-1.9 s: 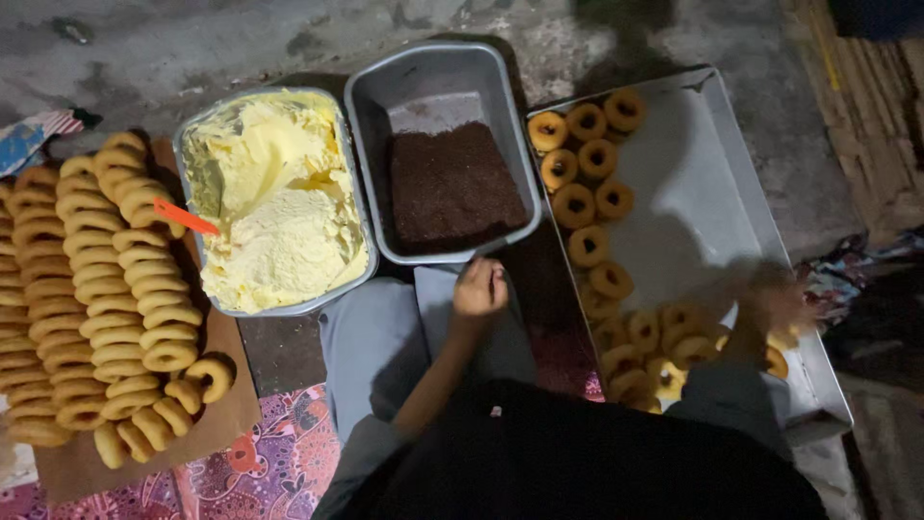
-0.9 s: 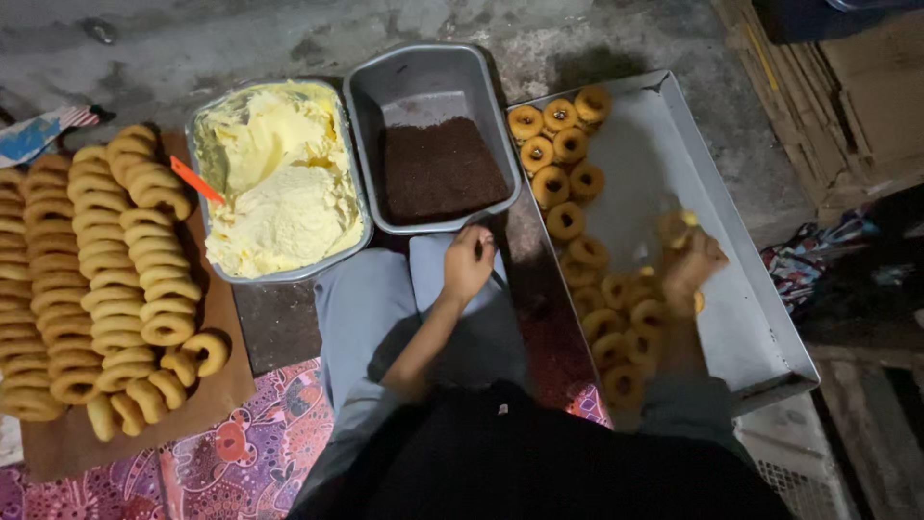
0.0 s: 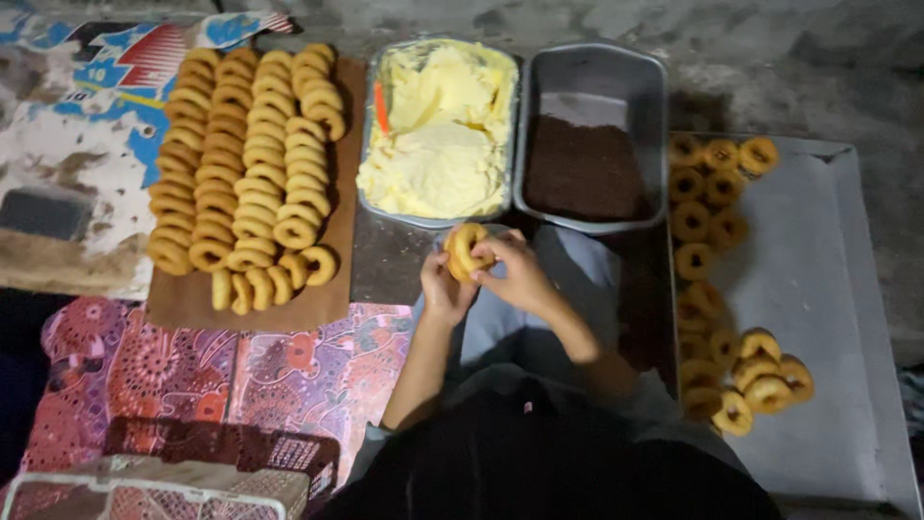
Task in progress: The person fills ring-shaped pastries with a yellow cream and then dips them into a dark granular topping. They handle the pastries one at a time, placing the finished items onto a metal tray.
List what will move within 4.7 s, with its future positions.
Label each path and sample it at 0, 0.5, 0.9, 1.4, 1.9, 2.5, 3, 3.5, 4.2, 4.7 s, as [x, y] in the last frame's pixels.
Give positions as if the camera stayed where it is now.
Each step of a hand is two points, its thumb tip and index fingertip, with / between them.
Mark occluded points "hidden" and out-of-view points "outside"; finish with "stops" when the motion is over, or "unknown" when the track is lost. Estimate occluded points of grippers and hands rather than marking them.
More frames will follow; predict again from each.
ring-shaped pastry: [472, 246] [439, 170] [429, 186] [457, 202] [599, 177] [617, 167] [645, 187] [780, 229] [757, 192] [757, 192]
ring-shaped pastry: [458, 257] [397, 250] [407, 246] [423, 239] [535, 208] [571, 182] [620, 196] [764, 241] hidden hidden
left hand: [445, 251]/[466, 224] [365, 240]/[388, 235] [379, 241]/[398, 228] [398, 235]/[418, 221] [522, 205]/[530, 210] [550, 181]/[564, 179] [596, 197]/[604, 196] [635, 270]/[634, 266] [636, 272]/[636, 264] [624, 283]/[625, 276]
right hand: [477, 273]/[479, 254] [433, 189]/[429, 169] [435, 206]/[422, 190] [455, 224]/[451, 204] [594, 187]/[596, 176] [620, 183]/[626, 171] [658, 195]/[651, 179] [797, 222]/[792, 221] [711, 300]/[714, 303] [698, 314]/[717, 304]

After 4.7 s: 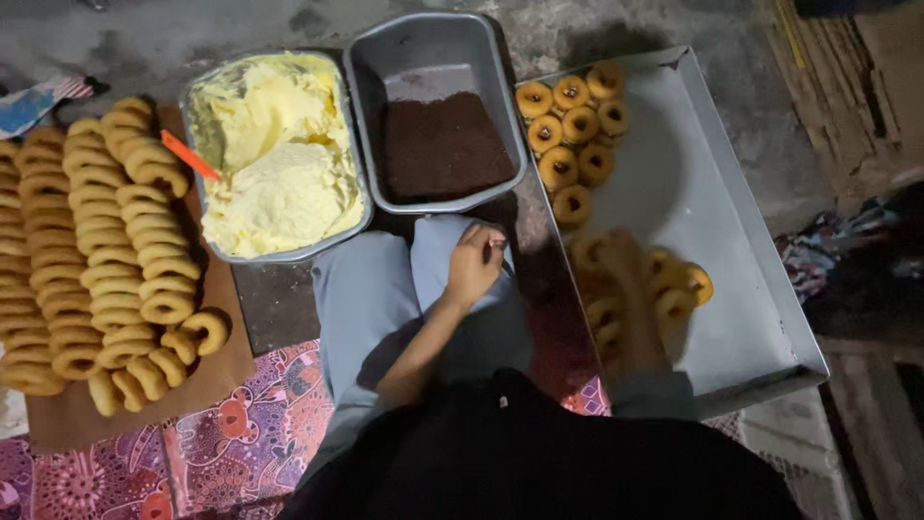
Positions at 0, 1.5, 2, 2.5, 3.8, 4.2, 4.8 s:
ring-shaped pastry: hidden [281, 186] [258, 262] [269, 257] [361, 228] [457, 151] [448, 141]
ring-shaped pastry: hidden [273, 277] [277, 278] [276, 274] [349, 241] [417, 169] [429, 162]
left hand: [500, 244]/[499, 237] [238, 289]/[267, 268] [256, 280]/[273, 259] [266, 281]/[276, 260] [340, 248]/[354, 231] [418, 180]/[415, 178] [409, 171]/[423, 158]
right hand: [589, 244]/[603, 229] [288, 208]/[269, 197] [276, 274]/[255, 264] [281, 268]/[266, 252] [387, 244]/[364, 229] [465, 151]/[462, 143] [463, 159]/[457, 142]

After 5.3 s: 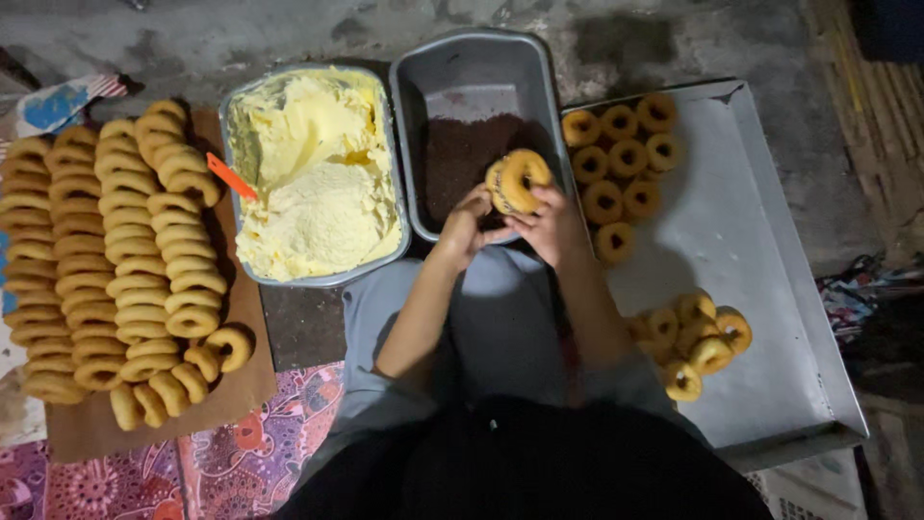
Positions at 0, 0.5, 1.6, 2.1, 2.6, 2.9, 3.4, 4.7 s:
ring-shaped pastry: [525, 179] [664, 246] [644, 230] stops
ring-shaped pastry: hidden hidden hidden [443, 303] [387, 349] [391, 331] [365, 317] [308, 309]
ring-shaped pastry: hidden hidden hidden [401, 307] [378, 319] [369, 326] [347, 326] [318, 308]
left hand: [486, 196]/[502, 181] [425, 323]/[432, 313] [446, 328]/[449, 320] [380, 312]/[396, 291] [353, 320]/[384, 301] [346, 329]/[373, 303] [329, 322]/[337, 296] [287, 309]/[311, 280]
right hand: [539, 189]/[529, 179] [682, 239]/[677, 231] [674, 296]/[705, 283] [430, 316]/[447, 303] [385, 340]/[393, 316] [392, 325]/[395, 300] [374, 327]/[375, 306] [324, 309]/[310, 302]

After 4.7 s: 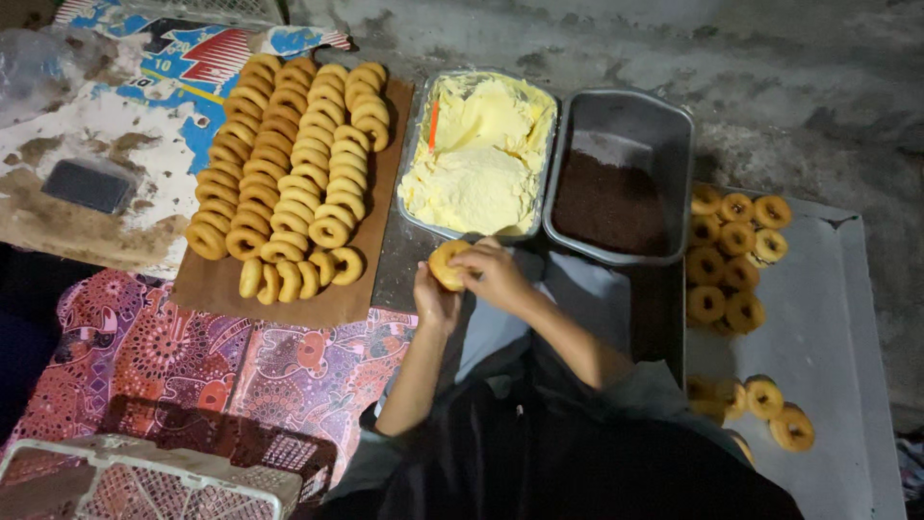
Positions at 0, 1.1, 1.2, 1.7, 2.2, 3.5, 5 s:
ring-shaped pastry: [453, 263] [535, 259] [572, 247] [649, 216] [603, 211] hidden hidden
ring-shaped pastry: [443, 273] [506, 262] [522, 252] [596, 234] [614, 199] [820, 260] [808, 227]
left hand: [420, 264]/[447, 248] [495, 254]/[508, 246] [509, 246]/[520, 238] [600, 232]/[601, 222] [582, 213]/[598, 209] [649, 321]/[644, 315] [545, 404]/[565, 385]
right hand: [465, 269]/[458, 258] [540, 286]/[539, 251] [576, 269]/[574, 241] [652, 225]/[661, 211] [627, 210]/[631, 192] [837, 262]/[831, 263] [775, 387]/[794, 393]

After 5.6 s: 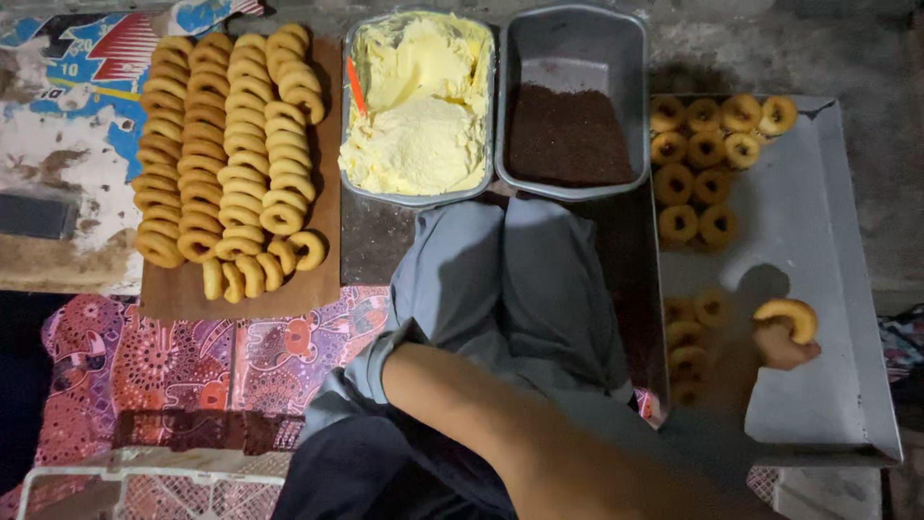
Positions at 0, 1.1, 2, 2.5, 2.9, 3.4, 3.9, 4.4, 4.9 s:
ring-shaped pastry: [785, 319] [614, 217] [446, 226] [432, 145] [432, 149] [419, 166] [437, 202] [533, 153] [601, 145]
ring-shaped pastry: hidden [599, 204] [438, 240] [403, 223] [402, 220] [415, 220] [434, 219] [495, 207] [549, 157]
left hand: outside [546, 254]/[562, 223] [418, 211]/[432, 198] [366, 215]/[402, 204] [374, 219]/[390, 205] [390, 219]/[407, 204] [412, 205]/[436, 193] [472, 201]/[492, 196] [555, 149]/[552, 136]
right hand: [804, 310]/[814, 324] [627, 225]/[656, 199] [447, 228]/[444, 205] [425, 166]/[419, 154] [430, 170]/[420, 165] [414, 191]/[410, 173] [450, 224]/[439, 207] [535, 165]/[534, 151] [624, 142]/[618, 137]

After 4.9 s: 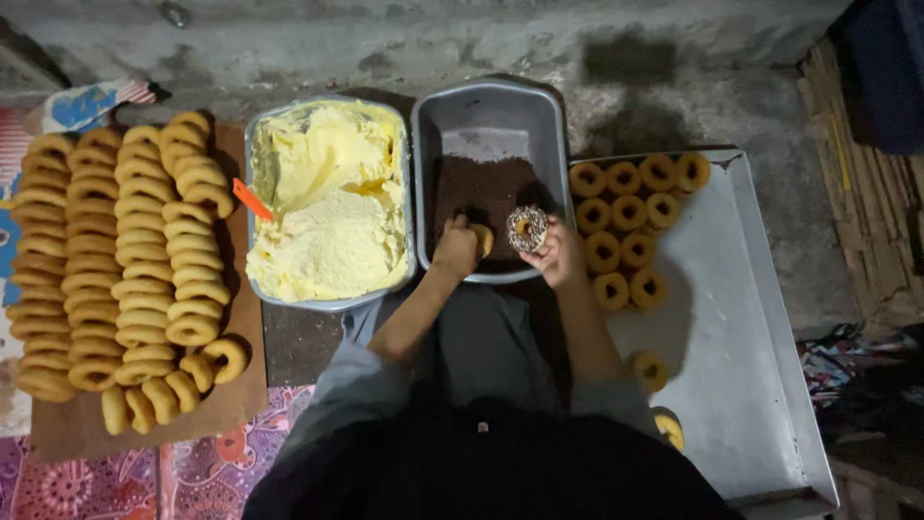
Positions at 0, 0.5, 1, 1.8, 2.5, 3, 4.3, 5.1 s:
ring-shaped pastry: [528, 228] [483, 249] hidden hidden hidden hidden hidden hidden
ring-shaped pastry: [479, 240] [493, 233] [610, 246] [753, 200] [743, 182] stops
ring-shaped pastry: hidden hidden hidden hidden hidden hidden [524, 360] [483, 349]
ring-shaped pastry: hidden hidden hidden hidden hidden hidden [496, 358] [496, 334]
left hand: [483, 234]/[480, 221] [469, 242]/[484, 231] [532, 269]/[518, 242] [563, 326]/[556, 322] [558, 323]/[551, 323] [549, 343]/[547, 336] [483, 339]/[494, 329] [475, 365]/[457, 328]
right hand: [550, 226]/[545, 218] [496, 254]/[497, 239] [630, 248]/[615, 239] [758, 195]/[746, 202] [731, 313]/[721, 314] [690, 379]/[689, 375] [532, 358]/[519, 340] [669, 350]/[669, 342]

